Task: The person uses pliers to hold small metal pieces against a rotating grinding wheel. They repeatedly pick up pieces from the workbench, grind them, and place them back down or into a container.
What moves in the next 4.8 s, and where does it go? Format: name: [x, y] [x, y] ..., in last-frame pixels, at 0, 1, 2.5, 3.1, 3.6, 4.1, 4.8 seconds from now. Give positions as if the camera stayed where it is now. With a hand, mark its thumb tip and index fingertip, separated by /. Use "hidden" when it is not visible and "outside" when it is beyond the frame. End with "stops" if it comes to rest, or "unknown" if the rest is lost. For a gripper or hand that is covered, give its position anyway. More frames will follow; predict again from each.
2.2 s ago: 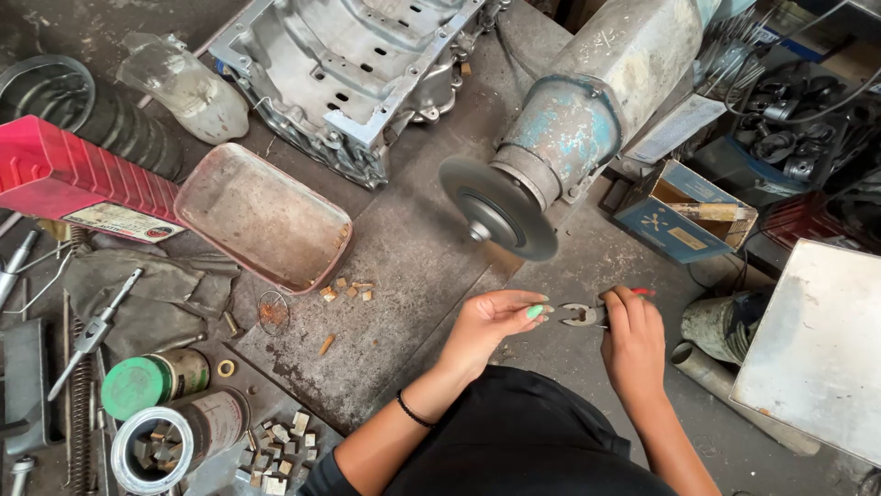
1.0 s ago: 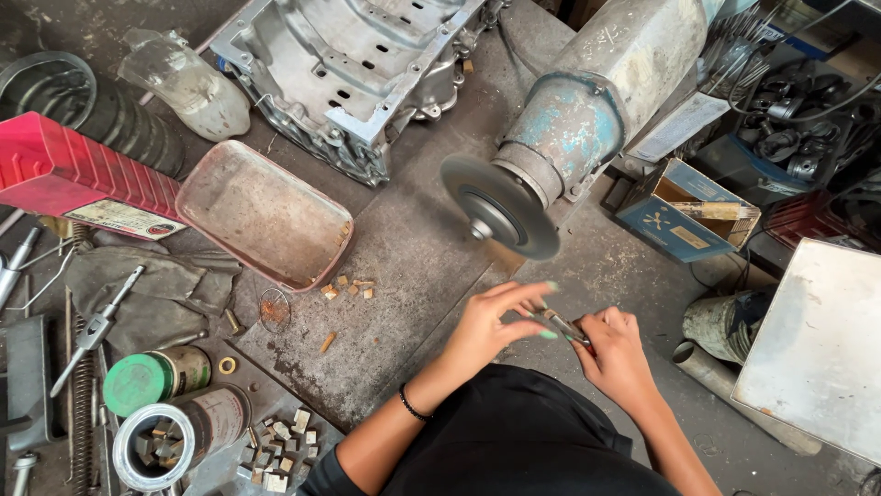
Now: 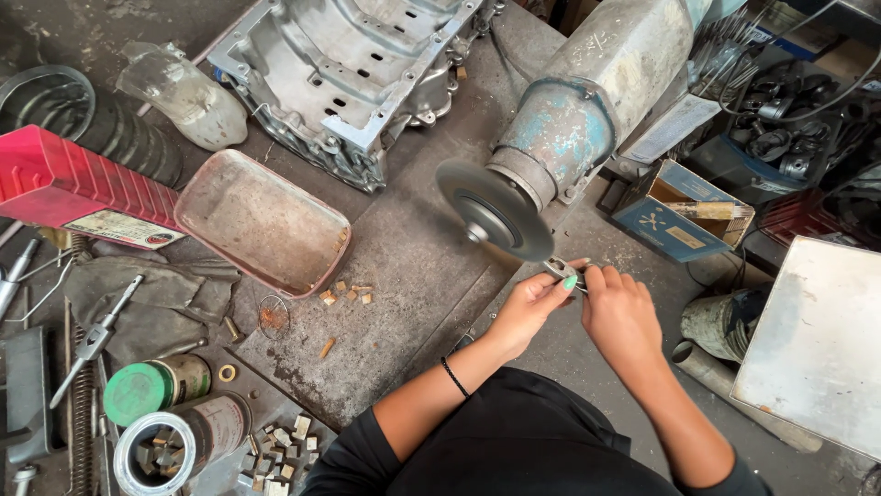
red-handled pliers: [575, 282] [571, 273] [578, 288] [594, 358] [589, 364] [586, 358] [562, 296]
small brass-colored metal piece: [548, 262] [533, 263] [562, 253] [571, 320] [565, 337] [565, 333] [549, 267]
left hand: [578, 278]/[585, 266] [568, 282]/[584, 280] [587, 294]/[591, 280] [583, 337]/[579, 317] [565, 347]/[577, 329] [562, 346]/[576, 327] [571, 297]/[568, 282]
right hand: [589, 296]/[595, 288] [597, 294]/[604, 279] [577, 303]/[581, 306] [582, 370]/[580, 391] [585, 382]/[572, 394] [574, 369]/[580, 378] [557, 305]/[559, 315]

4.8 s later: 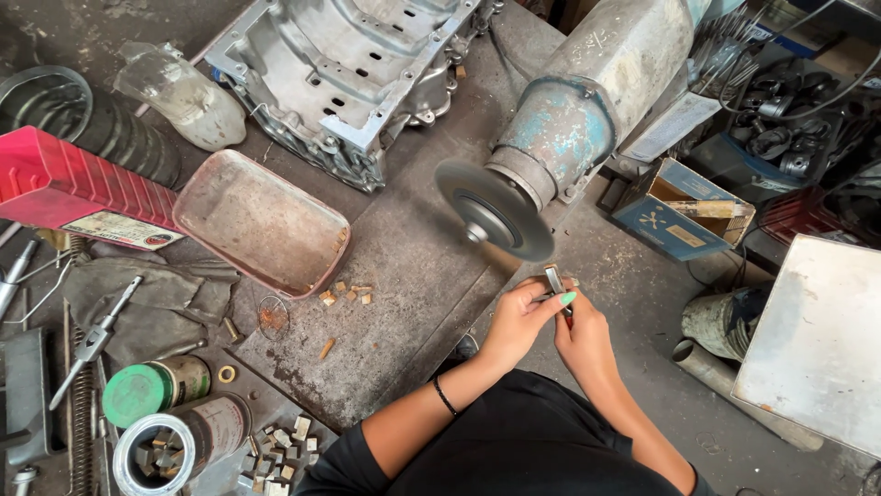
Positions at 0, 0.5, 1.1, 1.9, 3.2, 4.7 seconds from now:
red-handled pliers: [562, 296] [557, 292] [558, 287] [559, 293] [596, 350] [554, 298]
small brass-colored metal piece: [549, 267] [538, 265] [526, 263] [544, 263] [574, 317] [537, 268]
left hand: [571, 297]/[568, 282] [561, 287]/[564, 278] [555, 278]/[566, 275] [568, 283]/[570, 274] [573, 324]/[582, 314] [555, 289]/[553, 270]
right hand: [557, 305]/[560, 316] [560, 301]/[563, 289] [572, 300]/[575, 290] [554, 300]/[559, 287] [585, 365]/[583, 386] [547, 308]/[553, 313]

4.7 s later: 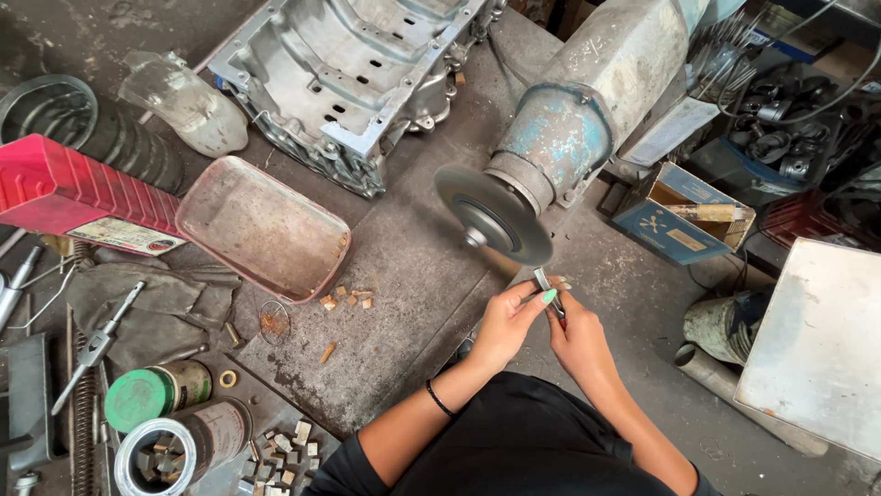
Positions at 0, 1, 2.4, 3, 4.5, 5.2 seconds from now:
red-handled pliers: [553, 300] [558, 326] [357, 409] [418, 360] [443, 359] [457, 353]
small brass-colored metal piece: [537, 270] [560, 293] hidden hidden hidden hidden
left hand: [554, 291]/[552, 273] [569, 320]/[563, 294] [242, 482]/[239, 462] [309, 355]/[297, 342] [390, 355]/[387, 343] [405, 350]/[400, 341]
right hand: [547, 310]/[552, 315] [534, 339]/[527, 346] [353, 426]/[356, 420] [409, 381]/[402, 374] [428, 374]/[418, 378] [442, 366]/[445, 371]

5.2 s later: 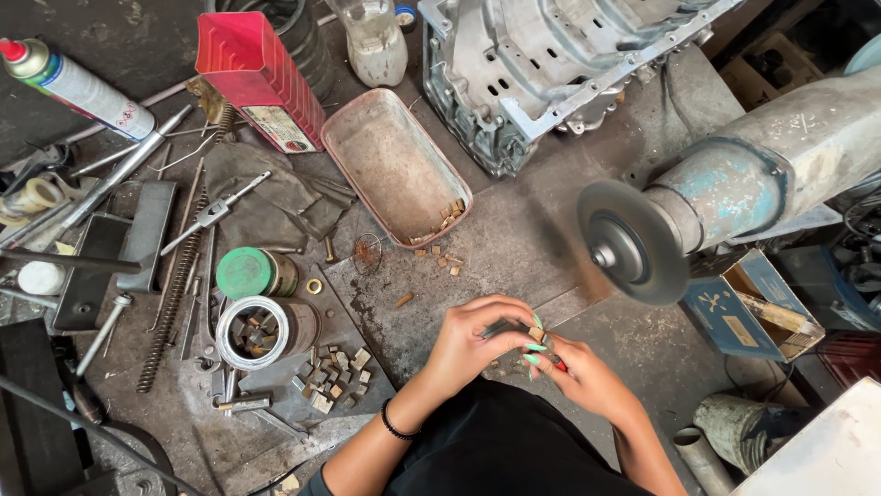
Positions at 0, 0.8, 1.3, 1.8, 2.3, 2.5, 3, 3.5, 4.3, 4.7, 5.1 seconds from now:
red-handled pliers: [549, 354] [559, 351] [564, 336] [563, 343] [558, 362] [560, 362] [563, 357] [565, 358] [637, 387] [661, 356] [664, 346]
small rusty metal block: [537, 333] [542, 329] [545, 322] [533, 316] [544, 336] [547, 338] [550, 334] [552, 334] [626, 352] [648, 316] [651, 304]
left hand: [534, 336]/[532, 326] [516, 331]/[546, 323] [506, 316]/[544, 309] [535, 327]/[545, 307] [549, 351]/[552, 333] [552, 351]/[556, 333] [557, 347]/[561, 326] [561, 345]/[565, 327] [643, 376]/[654, 357] [669, 354]/[679, 343] [674, 339]/[684, 332]
right hand: [532, 360]/[530, 365] [551, 359]/[552, 358] [568, 350]/[562, 330] [553, 353]/[548, 344] [540, 366]/[522, 359] [542, 366]/[524, 357] [546, 362]/[535, 360] [548, 360]/[546, 363] [614, 382]/[616, 359] [651, 368]/[656, 358] [658, 363]/[668, 356]

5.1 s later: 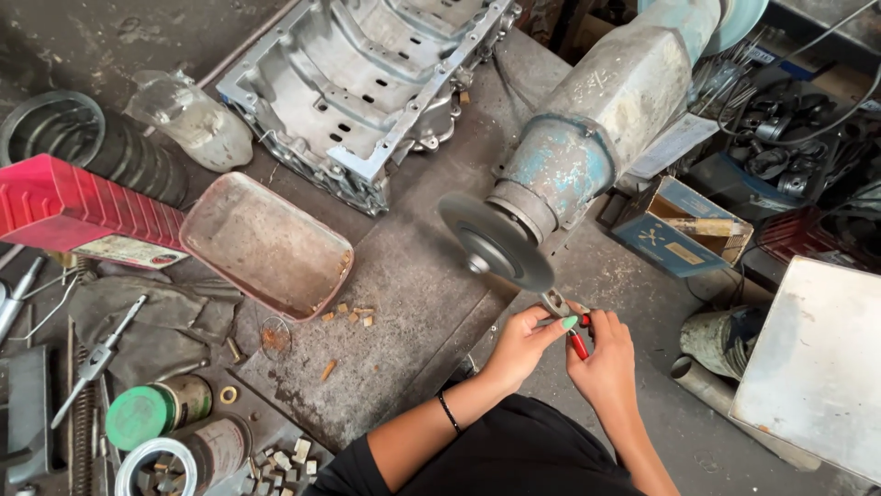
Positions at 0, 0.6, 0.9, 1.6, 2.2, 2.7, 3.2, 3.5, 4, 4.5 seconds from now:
red-handled pliers: [571, 327] [563, 326] [567, 327] [568, 325] [594, 321] [581, 352] [540, 345] [538, 347] stops
small rusty metal block: [546, 291] [535, 294] [539, 295] [542, 293] [545, 318] [578, 328] [545, 297] [540, 296] [535, 296] [528, 297]
left hand: [570, 320]/[579, 309] [561, 324]/[569, 310] [565, 323]/[574, 312] [568, 323]/[576, 309] [591, 346]/[597, 333] [593, 350]/[597, 331] [550, 347]/[534, 372] [546, 344]/[532, 371] [542, 340]/[546, 359] [539, 338]/[549, 353]
right hand: [577, 342]/[582, 332] [570, 342]/[576, 328] [571, 339]/[574, 326] [574, 341]/[578, 325] [642, 340]/[614, 300] [555, 371]/[543, 339] [519, 383]/[509, 364] [515, 381]/[504, 361] [514, 379]/[503, 374] [513, 381]/[511, 381]

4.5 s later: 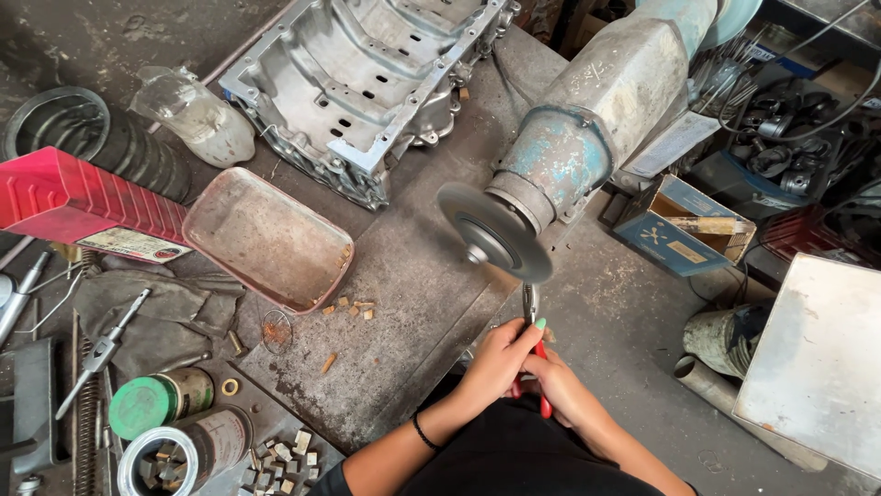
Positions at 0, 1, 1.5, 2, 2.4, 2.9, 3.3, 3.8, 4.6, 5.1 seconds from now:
red-handled pliers: [533, 333] [548, 339] [535, 339] [526, 335] [535, 335] [601, 372] [598, 388] [592, 387] [578, 374] [573, 375]
small rusty metal block: [529, 285] [552, 286] [547, 284] [538, 287] [537, 284] [582, 323] [574, 344] [560, 340] [558, 325] [562, 332]
left hand: [539, 325]/[549, 341] [543, 330]/[566, 350] [534, 321]/[549, 348] [524, 320]/[538, 344] [532, 321]/[556, 346] [582, 353]/[585, 310] [578, 356]/[582, 343] [561, 350]/[569, 335] [547, 334]/[553, 304] [551, 339]/[556, 325]
right hand: [514, 369]/[512, 370] [534, 388]/[517, 367] [513, 375]/[502, 367] [501, 366]/[489, 366] [514, 361]/[508, 364] [597, 417]/[577, 413] [599, 423]/[576, 417] [597, 415]/[565, 387] [571, 396]/[543, 376] [562, 395]/[541, 371]

